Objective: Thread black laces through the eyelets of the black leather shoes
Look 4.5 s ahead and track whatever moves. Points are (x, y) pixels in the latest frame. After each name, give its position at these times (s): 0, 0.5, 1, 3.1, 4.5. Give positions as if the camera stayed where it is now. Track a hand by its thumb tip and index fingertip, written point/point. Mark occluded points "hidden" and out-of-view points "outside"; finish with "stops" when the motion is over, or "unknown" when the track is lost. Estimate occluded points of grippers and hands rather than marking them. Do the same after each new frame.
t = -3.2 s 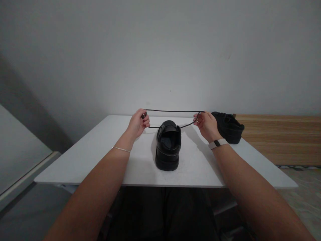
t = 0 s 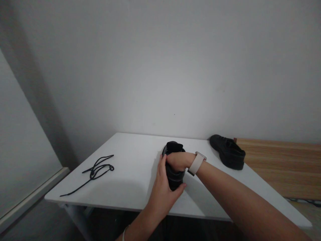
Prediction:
black leather shoe: (174, 167) (174, 167) (174, 168) (171, 169) (104, 140)
left hand: (181, 182)/(165, 155) (180, 183)/(164, 156) (179, 181)/(165, 156) (88, 209)/(94, 179) (104, 145)/(93, 136)
right hand: (174, 169)/(173, 173) (175, 171)/(174, 173) (173, 167)/(172, 169) (174, 175)/(177, 173) (226, 164)/(224, 156)

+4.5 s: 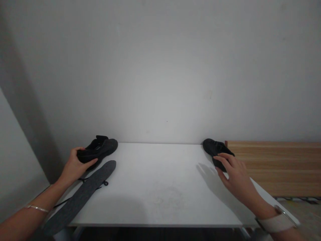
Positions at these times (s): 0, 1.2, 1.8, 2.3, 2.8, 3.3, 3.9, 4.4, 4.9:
black leather shoe: (218, 153) (207, 155) (166, 169) (167, 174) (170, 181) (170, 182) (169, 180) stops
black shoelace: hidden hidden (166, 158) (170, 163) (172, 161) (169, 161) (170, 159) (171, 158) (168, 159)
left hand: (96, 157)/(85, 149) (154, 166)/(158, 156) (161, 149)/(164, 148) (166, 161)/(168, 162) (165, 167)/(169, 165) (167, 166)/(171, 163) (171, 163)/(172, 163) (171, 161)/(173, 161) (166, 157)/(167, 163)
right hand: (217, 168)/(214, 160) (205, 155)/(208, 153) (166, 187)/(162, 187) (166, 192)/(163, 188) (174, 144)/(173, 145) (174, 160)/(171, 157) (171, 158)/(171, 157) (174, 153)/(175, 152) (181, 146)/(178, 152)

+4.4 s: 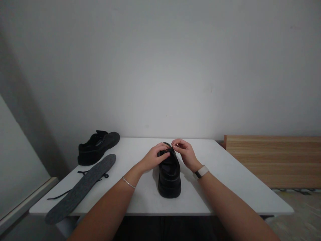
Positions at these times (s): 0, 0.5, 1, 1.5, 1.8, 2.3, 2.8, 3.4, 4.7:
left hand: (171, 154)/(172, 154) (165, 150)/(166, 156) (164, 149)/(166, 154) (163, 146)/(160, 151) (165, 152)/(161, 153) (162, 145)/(160, 145) (159, 142)/(158, 145) (164, 149)/(161, 151) (158, 143)/(157, 141)
right hand: (174, 146)/(175, 145) (181, 139)/(177, 145) (171, 156)/(170, 154) (172, 149)/(174, 151) (171, 149)/(173, 151) (175, 145)/(176, 146) (179, 141)/(176, 146) (172, 147)/(173, 149) (184, 140)/(184, 142)

